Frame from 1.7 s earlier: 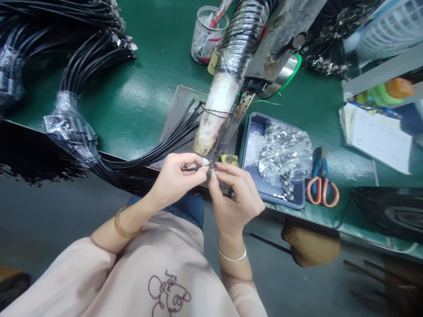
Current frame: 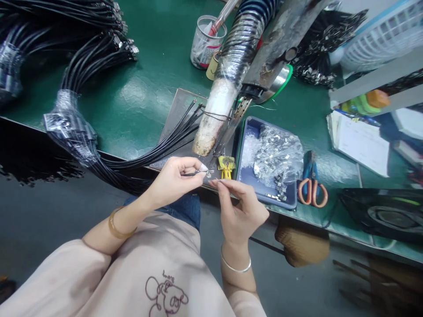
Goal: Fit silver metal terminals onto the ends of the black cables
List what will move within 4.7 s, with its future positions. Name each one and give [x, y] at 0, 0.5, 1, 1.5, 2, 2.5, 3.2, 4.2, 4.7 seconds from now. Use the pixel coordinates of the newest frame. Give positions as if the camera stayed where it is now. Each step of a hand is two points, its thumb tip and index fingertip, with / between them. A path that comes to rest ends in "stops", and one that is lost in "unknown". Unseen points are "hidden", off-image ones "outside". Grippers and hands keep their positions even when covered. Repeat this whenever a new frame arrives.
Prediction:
black cable: [189, 173] [190, 171] [188, 173] [186, 185] [186, 192] [187, 207] [183, 185] [196, 188] [192, 191]
silver metal terminal: [210, 173] [209, 170] [208, 171] [212, 184] [208, 184] [210, 222] [206, 180] [211, 183] [210, 185]
thin solder wire: hidden hidden hidden hidden hidden hidden [242, 155] [230, 156] [227, 156]
left hand: [206, 178]/[204, 183] [208, 173]/[205, 177] [205, 176]/[205, 181] [206, 184]/[200, 193] [198, 191]/[205, 191] [209, 220]/[201, 224] [202, 188]/[198, 189] [199, 188]/[198, 195] [200, 189]/[197, 196]
right hand: [218, 183]/[220, 182] [212, 174]/[211, 179] [212, 178]/[211, 184] [215, 182]/[215, 187] [211, 190]/[209, 197] [255, 171]/[255, 178] [251, 184]/[253, 187] [215, 184]/[209, 192] [210, 184]/[208, 194]

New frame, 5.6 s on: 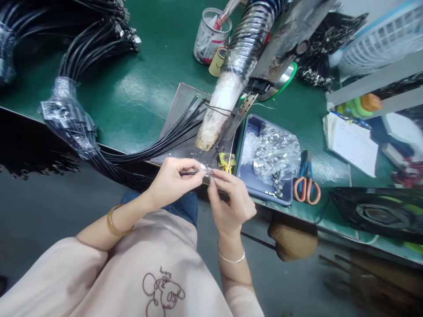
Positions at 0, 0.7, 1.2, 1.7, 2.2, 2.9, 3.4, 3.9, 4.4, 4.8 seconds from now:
black cable: [188, 173] [190, 165] [191, 169] [183, 186] hidden hidden hidden hidden hidden hidden
black cable: hidden hidden hidden hidden [185, 147] [186, 170] [191, 177] [199, 176] [190, 180] [189, 183]
silver metal terminal: [209, 172] [211, 163] [211, 169] [196, 184] hidden hidden hidden hidden hidden hidden
silver metal terminal: hidden hidden hidden hidden hidden [252, 186] [211, 176] [212, 175] [208, 181] [209, 186]
thin solder wire: [231, 154] [228, 148] [234, 151] [253, 139] [265, 131] [243, 150] [220, 153] [226, 149] hidden hidden
left hand: [204, 173]/[203, 180] [208, 166]/[207, 171] [207, 173]/[204, 177] [195, 191]/[193, 191] [184, 149]/[188, 149] [209, 177]/[202, 172] [216, 182]/[204, 181] [207, 177]/[206, 185] [213, 183]/[201, 189] [211, 190]/[201, 195]
right hand: [213, 178]/[211, 183] [214, 170]/[214, 174] [214, 176]/[214, 182] unknown

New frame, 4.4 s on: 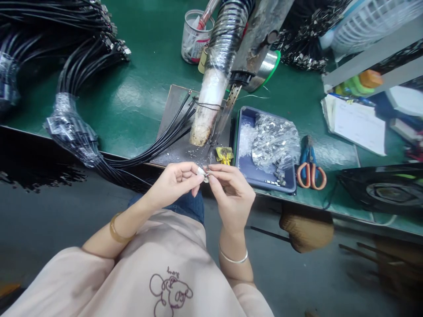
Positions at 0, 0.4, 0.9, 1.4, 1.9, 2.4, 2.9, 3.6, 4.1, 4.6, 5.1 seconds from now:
black cable: [188, 177] [187, 179] [187, 175] [188, 168] [190, 163] [188, 160] [189, 159] [188, 161] [189, 168] stops
silver metal terminal: [206, 176] [207, 181] [208, 175] [207, 167] [209, 160] [209, 158] [208, 158] [207, 160] [209, 164] [205, 170] [207, 168]
left hand: [210, 177]/[200, 184] [209, 184]/[200, 190] [207, 180]/[200, 181] [205, 170]/[204, 173] [206, 164]/[208, 167] [206, 161]/[207, 166] [205, 161]/[207, 165] [202, 163]/[207, 164] [208, 166]/[203, 172] [205, 169]/[200, 181] [207, 171]/[204, 177]
right hand: [210, 175]/[207, 175] [206, 178]/[204, 180] [215, 181]/[214, 180] [211, 173]/[211, 177] [211, 167]/[209, 171] [211, 166]/[210, 169] [211, 166]/[209, 171] [211, 165]/[209, 170] [213, 167]/[212, 172] [210, 174]/[209, 180] [212, 172]/[212, 176]

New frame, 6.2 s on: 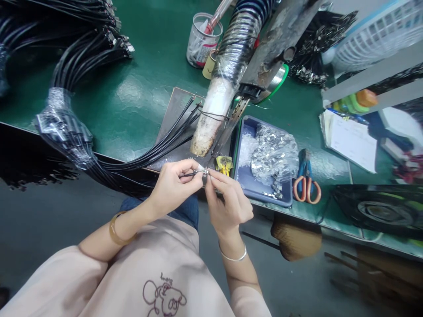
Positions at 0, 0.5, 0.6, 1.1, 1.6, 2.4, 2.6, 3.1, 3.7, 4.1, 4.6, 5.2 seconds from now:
black cable: [188, 174] [190, 171] [190, 171] [190, 171] [189, 173] [187, 181] [185, 179] [190, 175] [191, 176] [190, 175] [189, 175] [193, 191]
silver metal terminal: [206, 172] [207, 167] [207, 167] [208, 167] [206, 169] [209, 179] [209, 176] [209, 172] [210, 171] [209, 169] [209, 171] [213, 186]
thin solder wire: hidden hidden hidden hidden hidden hidden [236, 171] [222, 157] [223, 156] hidden hidden hidden
left hand: [203, 177]/[202, 180] [202, 170]/[201, 175] [203, 170]/[202, 176] [203, 169]/[202, 176] [201, 172]/[202, 178] [204, 183]/[203, 192] [204, 179]/[203, 185] [201, 173]/[198, 180] [203, 172]/[200, 180] [202, 170]/[200, 179] [203, 175]/[201, 181] [201, 189]/[200, 198]
right hand: [207, 178]/[206, 181] [210, 173]/[209, 179] [209, 172]/[208, 179] [210, 174]/[209, 178] [209, 177]/[208, 185] [216, 182]/[216, 185] [238, 187]/[244, 182] [213, 180]/[214, 179] [214, 177]/[213, 183] [210, 173]/[209, 179] [214, 181]/[214, 185] [209, 190]/[204, 189]

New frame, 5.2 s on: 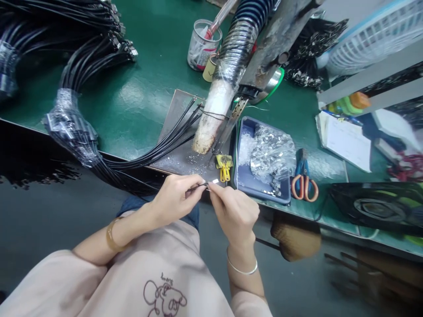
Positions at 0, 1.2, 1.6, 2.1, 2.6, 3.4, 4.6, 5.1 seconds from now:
black cable: [194, 188] [186, 180] [193, 182] [195, 185] [193, 186] [191, 185] [188, 168] [190, 171]
silver metal terminal: [214, 182] [204, 180] [214, 177] [214, 181] [214, 183] [214, 179] [209, 165] [208, 171]
left hand: [203, 186]/[201, 194] [206, 180]/[201, 185] [202, 181]/[200, 190] [204, 183]/[204, 192] [205, 185]/[202, 194] [203, 186]/[201, 193] [207, 166]/[205, 169] [207, 172]/[203, 176]
right hand: [210, 187]/[206, 186] [257, 172]/[258, 176] [220, 177]/[213, 185] [220, 175]/[214, 188] [214, 179]/[213, 193] [221, 181]/[218, 183] [213, 173]/[212, 179] [211, 180]/[212, 186]

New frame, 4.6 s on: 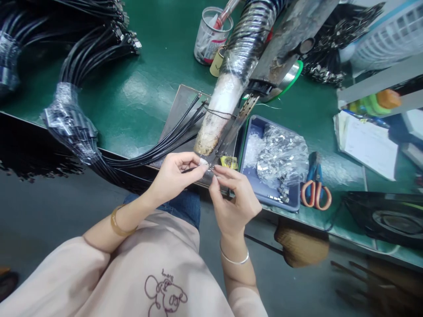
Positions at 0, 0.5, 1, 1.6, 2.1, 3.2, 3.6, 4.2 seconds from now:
black cable: [189, 169] [191, 173] [183, 210] hidden hidden hidden hidden hidden
black cable: hidden hidden hidden [170, 138] [148, 136] [191, 179] [190, 183] [190, 183]
silver metal terminal: [211, 167] [210, 173] [194, 213] hidden hidden hidden hidden hidden
silver metal terminal: hidden hidden hidden hidden hidden [215, 179] [211, 180] [210, 187]
thin solder wire: hidden hidden [301, 185] hidden hidden [234, 139] [233, 143] [226, 153]
left hand: [209, 169]/[207, 172] [208, 175]/[204, 179] [190, 212]/[189, 219] [171, 134]/[177, 126] [168, 131]/[170, 128] [214, 184]/[206, 185] [216, 185]/[201, 186] [220, 189]/[201, 191]
right hand: [215, 176]/[213, 182] [213, 183]/[214, 190] [288, 206]/[283, 210] [282, 176]/[285, 180] [273, 181]/[277, 185] [218, 181]/[215, 184] [214, 184]/[207, 190] [214, 187]/[208, 189]

